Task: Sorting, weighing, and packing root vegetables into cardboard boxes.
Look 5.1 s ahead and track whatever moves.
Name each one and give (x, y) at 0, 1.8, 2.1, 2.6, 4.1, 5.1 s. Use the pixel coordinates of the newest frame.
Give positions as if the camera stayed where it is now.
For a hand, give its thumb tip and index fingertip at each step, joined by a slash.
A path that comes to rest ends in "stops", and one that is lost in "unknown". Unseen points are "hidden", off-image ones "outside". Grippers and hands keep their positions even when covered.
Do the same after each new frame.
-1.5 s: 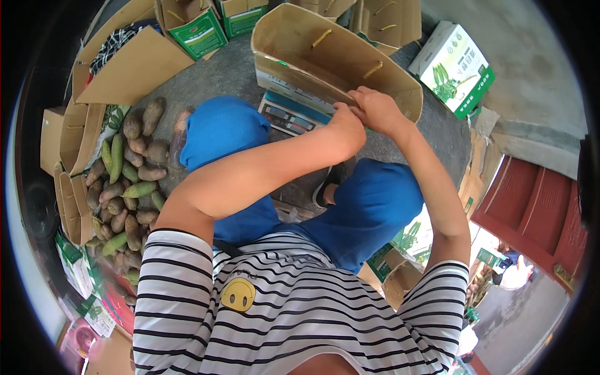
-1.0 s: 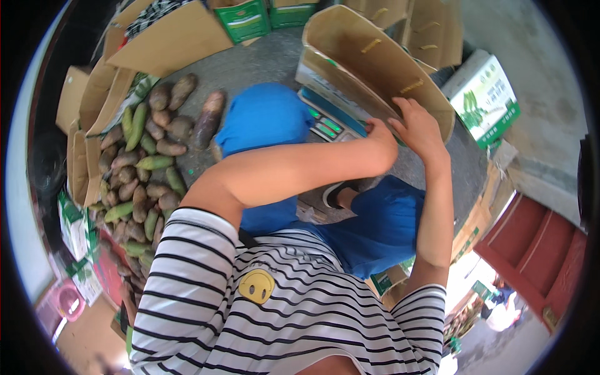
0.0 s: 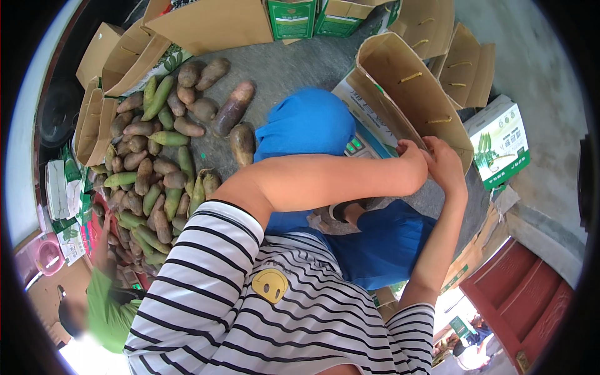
open cardboard box with yellow rope handles: (408, 101) (406, 104) (406, 102) (404, 103) (407, 102) (408, 118)
large brownish-purple radish: (243, 144) (243, 144) (243, 144) (243, 144) (271, 48) (386, 119)
left hand: (396, 181)/(402, 171) (399, 194)/(407, 188) (436, 226)/(446, 214) (238, 138)/(228, 138) (274, 64)/(257, 44) (396, 115)/(399, 87)
right hand: (422, 150)/(426, 139) (408, 121)/(404, 117) (421, 129)/(425, 119) (414, 145)/(421, 126) (408, 147)/(410, 139) (398, 146)/(394, 141)

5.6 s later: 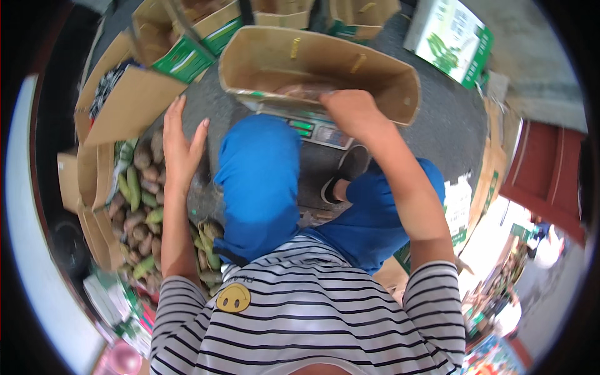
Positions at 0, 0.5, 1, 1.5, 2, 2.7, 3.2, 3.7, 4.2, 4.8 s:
slender green radish: (190, 250) (190, 250) (190, 250) (190, 250) (204, 247) (191, 210) (224, 60) hidden hidden (343, 90)
tapered brownish-green radish: (200, 237) (200, 237) (200, 237) (200, 237) (200, 237) (200, 237) (200, 237) (200, 237) (228, 236) (188, 178)
left hand: (203, 119)/(185, 97) (238, 193)/(232, 182) (236, 216)/(229, 209) (205, 238)/(200, 233) (216, 229)/(211, 221) (190, 209)/(189, 209) (158, 107)/(151, 91) (216, 211)/(209, 208) (247, 235)/(239, 218) (203, 190)/(180, 178)
right hand: (334, 108)/(330, 105) (340, 110)/(336, 98) (344, 106)/(339, 93) (347, 100)/(343, 87) (351, 101)/(348, 87) (339, 109)/(336, 98) (336, 113)/(334, 102) (349, 102)/(346, 87) (351, 98)/(350, 84) (341, 110)/(340, 100)

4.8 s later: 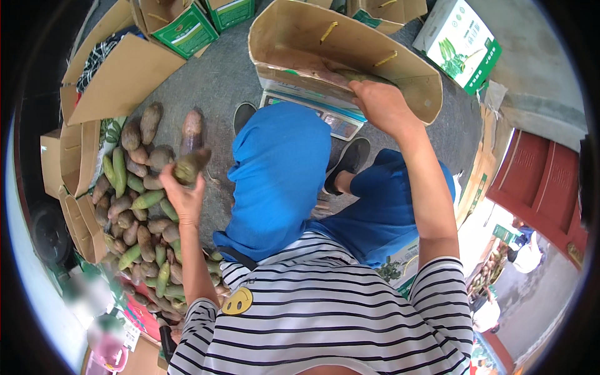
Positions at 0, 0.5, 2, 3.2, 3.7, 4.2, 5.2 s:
tapered brownish-green radish: (190, 166) (364, 50) hidden hidden hidden hidden hidden
small brown radish: hidden hidden (251, 204) (190, 167) stops
long green radish with a thin root tail: hidden hidden hidden (207, 223) (203, 244) (199, 247) (337, 57)
left hand: (198, 177)/(172, 163) (223, 75)/(195, 57) (260, 208)/(242, 201) (192, 153)/(184, 152) (227, 207)/(223, 201) (222, 195)/(218, 192) (216, 125)/(208, 114)
right hand: (357, 101)/(356, 91) (354, 97)/(351, 93) (368, 95)/(365, 79) (361, 97)/(357, 83) (364, 94)/(362, 79) (366, 96)/(363, 80) (356, 100)/(355, 92)

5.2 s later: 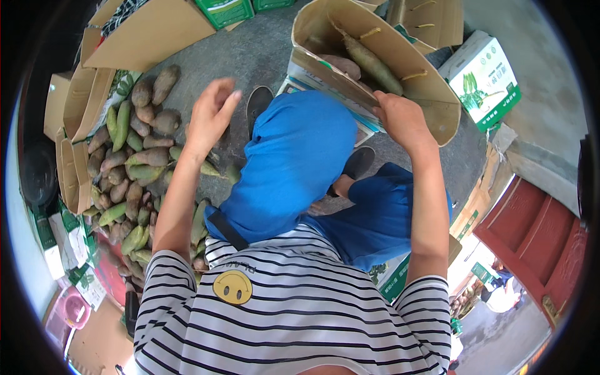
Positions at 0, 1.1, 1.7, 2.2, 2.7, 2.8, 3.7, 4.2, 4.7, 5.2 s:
open cardboard box with yellow rope handles: (373, 67) (369, 63) (389, 73) (385, 76) (416, 105) (411, 102) (406, 91) (406, 90) (400, 82) (402, 82)
thick green radish: hidden (193, 159) (289, 43) (379, 102) stops
green and white printed cardboard box: (394, 277) (394, 277) (394, 277) (394, 277) (394, 277) (394, 277) (409, 261) (473, 192) (494, 114) (471, 86)
left hand: (237, 98)/(231, 85) (205, 163)/(206, 169) (249, 92)/(240, 43) (392, 88)/(415, 47) (383, 112)/(397, 88) (376, 113)/(388, 88) (366, 115)/(381, 92) (369, 129)/(386, 108) (359, 129)/(375, 106) (358, 123)/(374, 101)
right hand: (378, 109)/(380, 102) (391, 108)/(393, 93) (384, 111)/(383, 103) (376, 109)/(371, 105) (453, 177)/(466, 167) (442, 220)/(457, 216) (389, 270)/(394, 267) (471, 212)/(471, 214) (510, 100)/(510, 101) (443, 70)/(448, 69)

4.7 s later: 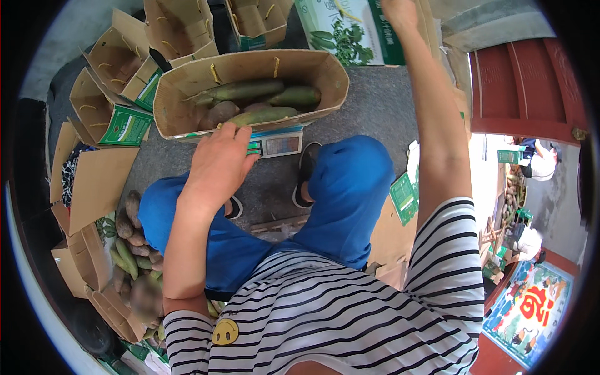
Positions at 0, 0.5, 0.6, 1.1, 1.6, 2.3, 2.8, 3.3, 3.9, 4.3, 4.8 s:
open cardboard box with yellow rope handles: (250, 95) (252, 93) (252, 93) (245, 107) (249, 101) (249, 100) (251, 103) (251, 102) (247, 103) (248, 108) (224, 99)
green and white printed cardboard box: (361, 28) (332, 24) (334, 27) hidden hidden hidden hidden hidden (317, 14) stops
left hand: (250, 158)/(247, 131) (246, 154)/(243, 128) (243, 150)/(239, 125) (224, 109)/(217, 92) (223, 109)/(211, 91) (213, 111)/(198, 94) (225, 115)/(211, 97) (222, 117)/(210, 101) (207, 104)/(192, 93) (221, 109)/(207, 105) (252, 116)/(242, 100)
right hand: outside (311, 32)/(316, 26) (318, 35)/(319, 29) (270, 100)/(266, 82) (275, 112)/(276, 100) (277, 122)/(276, 105) (275, 117)/(276, 107) (273, 117)/(273, 106) (279, 97)/(280, 82) (279, 97)/(279, 80) (286, 115)/(281, 100)

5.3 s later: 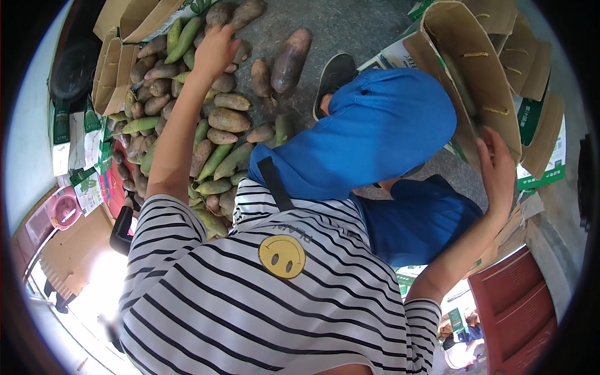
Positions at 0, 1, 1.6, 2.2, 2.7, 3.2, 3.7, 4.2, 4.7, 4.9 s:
open cardboard box with yellow rope handles: (461, 80) (458, 83) (470, 90) (486, 115) (479, 110) (478, 103) (466, 95) (475, 127) (435, 267) (400, 260)
reddish-brown radish with a green end: (219, 82) (222, 84) (280, 24) (468, 114) (468, 114) (468, 114) (468, 114) (468, 114) (468, 114) hidden
left hand: (238, 43)/(234, 29) (222, 84)/(218, 69) (270, 36)/(255, 20) (523, 151)/(539, 135) (440, 119)/(464, 109) (438, 87)/(448, 91) (437, 87)/(444, 86) (454, 118)/(458, 119) (459, 264)/(459, 264) (481, 229)/(488, 234)
right hand: (481, 141)/(487, 129) (474, 138)/(478, 127) (466, 140)/(473, 131) (480, 140)/(487, 132) (486, 131)/(492, 129) (473, 116)/(479, 114) (497, 87)/(508, 84) (491, 138)/(495, 140) (413, 275)/(405, 278) (384, 279)/(376, 279)

